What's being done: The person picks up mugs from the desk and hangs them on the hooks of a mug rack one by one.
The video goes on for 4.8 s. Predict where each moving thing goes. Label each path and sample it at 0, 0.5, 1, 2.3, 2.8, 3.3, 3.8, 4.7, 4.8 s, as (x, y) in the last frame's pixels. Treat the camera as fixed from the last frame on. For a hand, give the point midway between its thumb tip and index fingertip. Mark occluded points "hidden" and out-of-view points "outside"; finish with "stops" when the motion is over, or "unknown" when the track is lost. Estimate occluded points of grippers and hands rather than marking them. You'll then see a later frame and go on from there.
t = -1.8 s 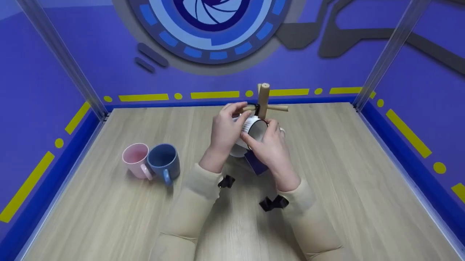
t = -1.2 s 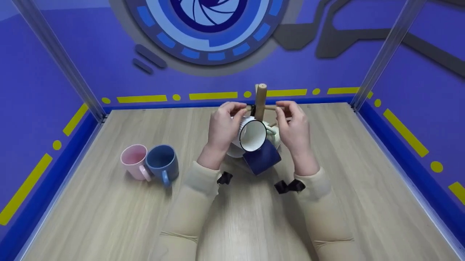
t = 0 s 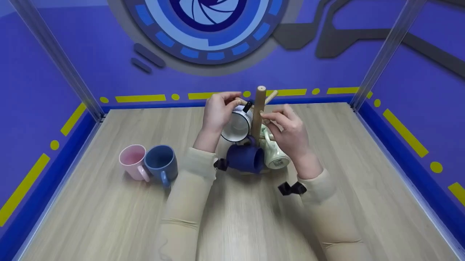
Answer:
light blue mug: (161, 163) (161, 163) (161, 163) (161, 163) (162, 163) (171, 159) (176, 156) (192, 160) (195, 162)
left hand: (244, 100) (243, 96) (240, 95) (167, 180) (170, 184) (166, 174) (168, 155) (184, 154) (188, 155)
right hand: (266, 120) (255, 120) (256, 120) (255, 120) (255, 120) (255, 120) (255, 120) (260, 124) (255, 132)

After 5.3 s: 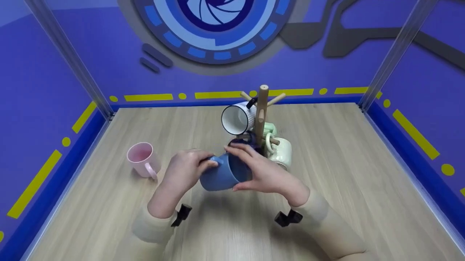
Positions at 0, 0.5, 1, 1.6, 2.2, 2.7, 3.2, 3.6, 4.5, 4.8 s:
wooden mug rack: (260, 122) (260, 122) (260, 122) (260, 122) (260, 122) (260, 122) (260, 122) (261, 105) (265, 118) (264, 121)
white mug with black rim: (238, 118) (238, 118) (238, 118) (238, 118) (238, 118) (238, 118) (238, 118) (238, 118) (261, 106) (273, 111)
light blue mug: (224, 172) (237, 164) (257, 145) (262, 138) (261, 138) (266, 137) (268, 137) (268, 137) (254, 136) (246, 132)
left hand: (218, 163) (228, 151) (240, 149) (246, 140) (246, 140) (267, 120) (271, 121) (271, 121) (254, 112) (251, 107)
right hand: (231, 171) (248, 166) (275, 146) (278, 133) (277, 132) (277, 131) (288, 104) (283, 98) (287, 113) (283, 118)

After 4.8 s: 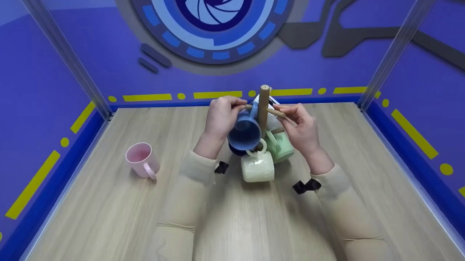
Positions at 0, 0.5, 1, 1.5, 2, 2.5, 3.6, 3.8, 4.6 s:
white mug with black rim: (270, 111) (276, 111) stops
light blue mug: (244, 132) (240, 123) (240, 119) (235, 117) stops
pink mug: (142, 159) (142, 159) (142, 159) (142, 159) (142, 159) (142, 159) (150, 155) (159, 156) (197, 150)
left hand: (249, 107) (246, 99) (247, 95) (222, 110) (188, 141) (151, 172) (144, 166) (147, 160) (182, 144)
right hand: (281, 117) (269, 120) (259, 120) stops

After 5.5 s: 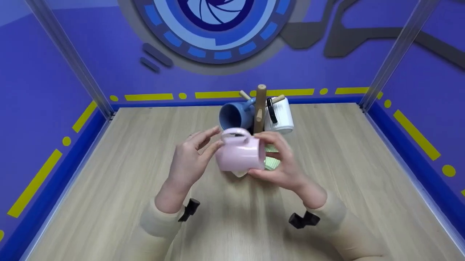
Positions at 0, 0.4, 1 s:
pink mug: (240, 154) (257, 140) (259, 138)
left hand: (225, 140) (244, 149) (248, 146)
right hand: (254, 156) (273, 140) (274, 136)

